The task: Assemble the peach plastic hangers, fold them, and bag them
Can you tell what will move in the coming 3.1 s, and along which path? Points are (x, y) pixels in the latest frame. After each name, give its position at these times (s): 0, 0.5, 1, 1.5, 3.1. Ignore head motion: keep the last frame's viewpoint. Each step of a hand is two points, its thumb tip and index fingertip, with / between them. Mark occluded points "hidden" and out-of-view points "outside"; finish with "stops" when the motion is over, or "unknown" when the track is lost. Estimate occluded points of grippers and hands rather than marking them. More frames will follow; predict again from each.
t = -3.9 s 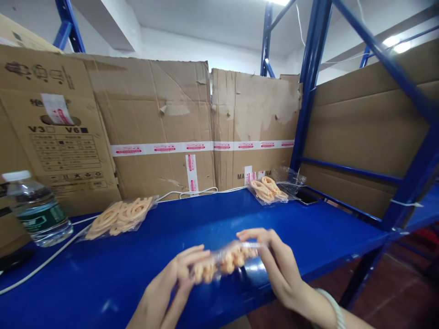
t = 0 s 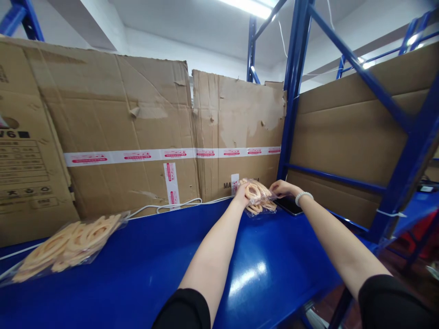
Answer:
clear bag of folded peach hangers: (257, 193) (257, 194) (256, 192) (253, 195) (246, 199)
clear bag of folded peach hangers: (74, 241) (74, 241) (74, 241) (74, 241) (181, 251)
right hand: (268, 194)/(268, 193) (266, 189)/(267, 186) (257, 193)/(256, 188) (249, 190)/(249, 186) (188, 239)/(186, 230)

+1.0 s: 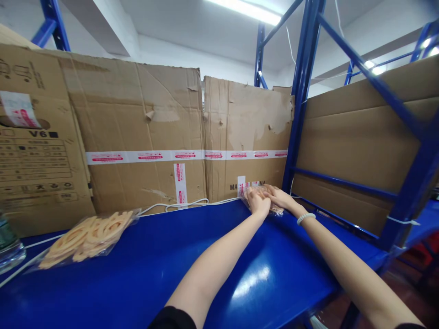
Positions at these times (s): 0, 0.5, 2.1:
clear bag of folded peach hangers: (262, 194) (259, 196) (253, 199)
clear bag of folded peach hangers: (91, 234) (91, 234) (194, 245)
right hand: (263, 195)/(262, 190) (256, 191)/(255, 188) (197, 236)/(194, 228)

